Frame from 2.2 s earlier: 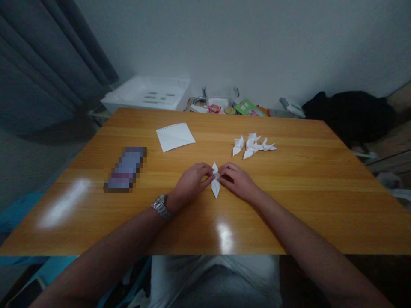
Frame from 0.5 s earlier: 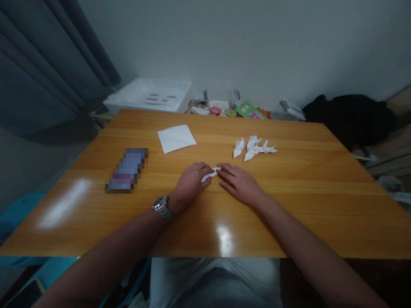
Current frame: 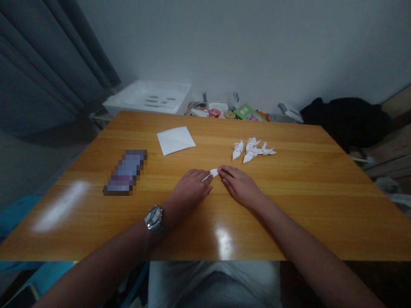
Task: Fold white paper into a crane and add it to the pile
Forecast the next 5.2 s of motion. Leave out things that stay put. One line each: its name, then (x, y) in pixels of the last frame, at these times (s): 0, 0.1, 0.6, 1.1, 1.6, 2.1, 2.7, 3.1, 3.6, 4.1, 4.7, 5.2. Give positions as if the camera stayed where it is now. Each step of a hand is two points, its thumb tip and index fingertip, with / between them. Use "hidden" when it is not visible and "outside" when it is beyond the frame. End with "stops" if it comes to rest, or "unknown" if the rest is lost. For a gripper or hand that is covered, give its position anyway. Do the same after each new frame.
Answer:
white origami paper crane: (213, 174) (213, 174) (215, 173) (211, 176) (212, 174) (213, 181) (210, 178) (211, 178) (216, 179) (216, 187) (218, 186) (216, 184)
left hand: (211, 187)/(213, 178) (211, 189)/(213, 178) (212, 193)/(217, 177) (213, 191)/(217, 177) (212, 191)/(215, 178) (210, 184)/(215, 176) (213, 186)/(211, 176) (206, 182)/(209, 178) (213, 182)/(213, 179) (211, 186)/(221, 184) (213, 186)/(215, 182) (211, 184)/(214, 180)
right hand: (223, 180)/(217, 171) (224, 179)/(217, 171) (225, 179)/(219, 170) (216, 191)/(211, 172) (219, 187)/(216, 168) (219, 184)/(213, 176) (219, 187)/(212, 181) (222, 184)/(215, 177) (222, 180)/(217, 179) (225, 177)/(221, 178) (223, 182)/(219, 180) (224, 184)/(216, 182)

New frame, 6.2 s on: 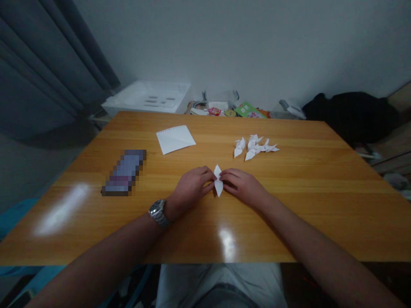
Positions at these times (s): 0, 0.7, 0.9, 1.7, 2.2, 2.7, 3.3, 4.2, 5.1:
left hand: (215, 184)/(215, 182) (215, 182)/(216, 182) (216, 179)/(217, 179) (215, 176)/(214, 175) (218, 181)/(215, 172) (214, 179)/(217, 171) (220, 196)/(219, 179) (220, 195)/(218, 183) (218, 189)/(220, 182)
right hand: (223, 185)/(219, 183) (222, 182)/(221, 184) (221, 182)/(220, 182) (221, 174)/(222, 173) (222, 178)/(217, 177) (222, 182)/(215, 170) (221, 185)/(214, 170) (219, 185)/(214, 169) (224, 177)/(217, 166)

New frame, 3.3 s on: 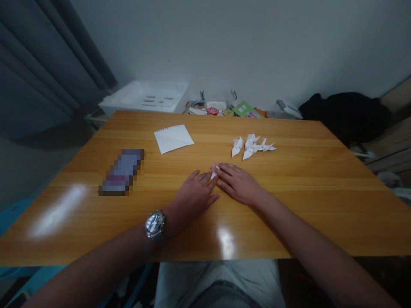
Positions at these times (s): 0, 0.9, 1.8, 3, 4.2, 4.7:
left hand: (218, 195)/(218, 179) (218, 194)/(216, 182) (216, 189)/(218, 181) (212, 179)/(211, 180) stops
right hand: (219, 184)/(212, 169) (218, 184)/(212, 169) (222, 177)/(215, 165) (220, 180)/(217, 178) stops

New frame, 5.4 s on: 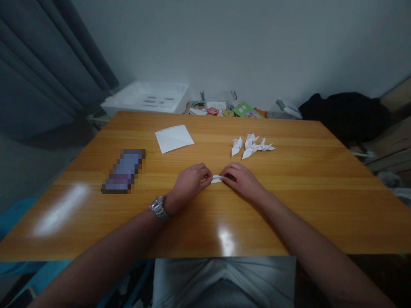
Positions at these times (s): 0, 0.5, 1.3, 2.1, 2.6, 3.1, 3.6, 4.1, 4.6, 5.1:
white origami paper crane: (216, 179) (217, 178) (215, 177) (217, 178) (217, 179) (218, 170) (218, 171) (218, 170) (216, 169) (216, 173)
left hand: (212, 178)/(210, 180) (212, 178)/(213, 178) (211, 176)/(213, 176) (213, 178)/(214, 179) (213, 180)/(215, 180) (216, 188)/(218, 177) (216, 189)/(219, 176) (217, 190)/(219, 177) (213, 186)/(220, 176) (215, 179)/(212, 170)
right hand: (222, 179)/(221, 179) (224, 177)/(223, 178) (220, 182)/(217, 178) (222, 177)/(219, 178) (221, 178)/(219, 180) (223, 179)/(219, 172) (221, 182)/(216, 169) (222, 177)/(220, 162) (225, 172)/(218, 165) (220, 178)/(217, 170)

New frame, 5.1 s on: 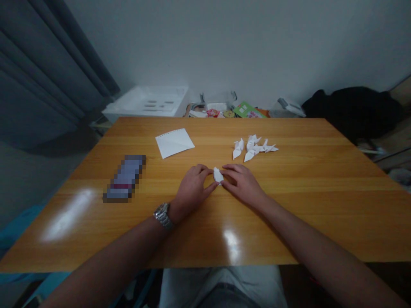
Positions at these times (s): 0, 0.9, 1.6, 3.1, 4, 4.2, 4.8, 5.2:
left hand: (218, 183)/(214, 173) (219, 183)/(218, 177) (218, 185)/(218, 181) (214, 190)/(221, 178) (216, 189)/(216, 181) (215, 187)/(213, 181) (214, 182)/(213, 181) (214, 180)/(216, 175)
right hand: (222, 181)/(219, 173) (222, 183)/(222, 178) (224, 182)/(222, 182) (228, 186)/(219, 180) (226, 185)/(218, 181) (224, 186)/(217, 185) (226, 182)/(222, 178) (228, 177)/(225, 178)

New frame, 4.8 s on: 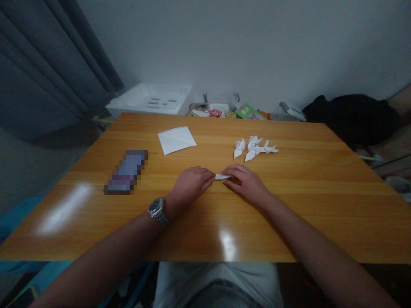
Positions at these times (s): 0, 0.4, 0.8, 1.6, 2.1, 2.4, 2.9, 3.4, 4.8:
left hand: (214, 180)/(213, 180) (214, 178)/(216, 174) (217, 186)/(219, 185) (219, 181)/(217, 177) (218, 183)/(216, 178) (218, 184)/(217, 178) (217, 183)/(217, 179) (218, 181)/(216, 181) (214, 193)/(217, 188)
right hand: (226, 181)/(222, 177) (228, 176)/(225, 177) (228, 178)/(225, 179) (224, 181)/(224, 177) (223, 181)/(224, 174) (224, 183)/(226, 178) (224, 183)/(225, 180) (225, 181)/(226, 182) (232, 190)/(221, 190)

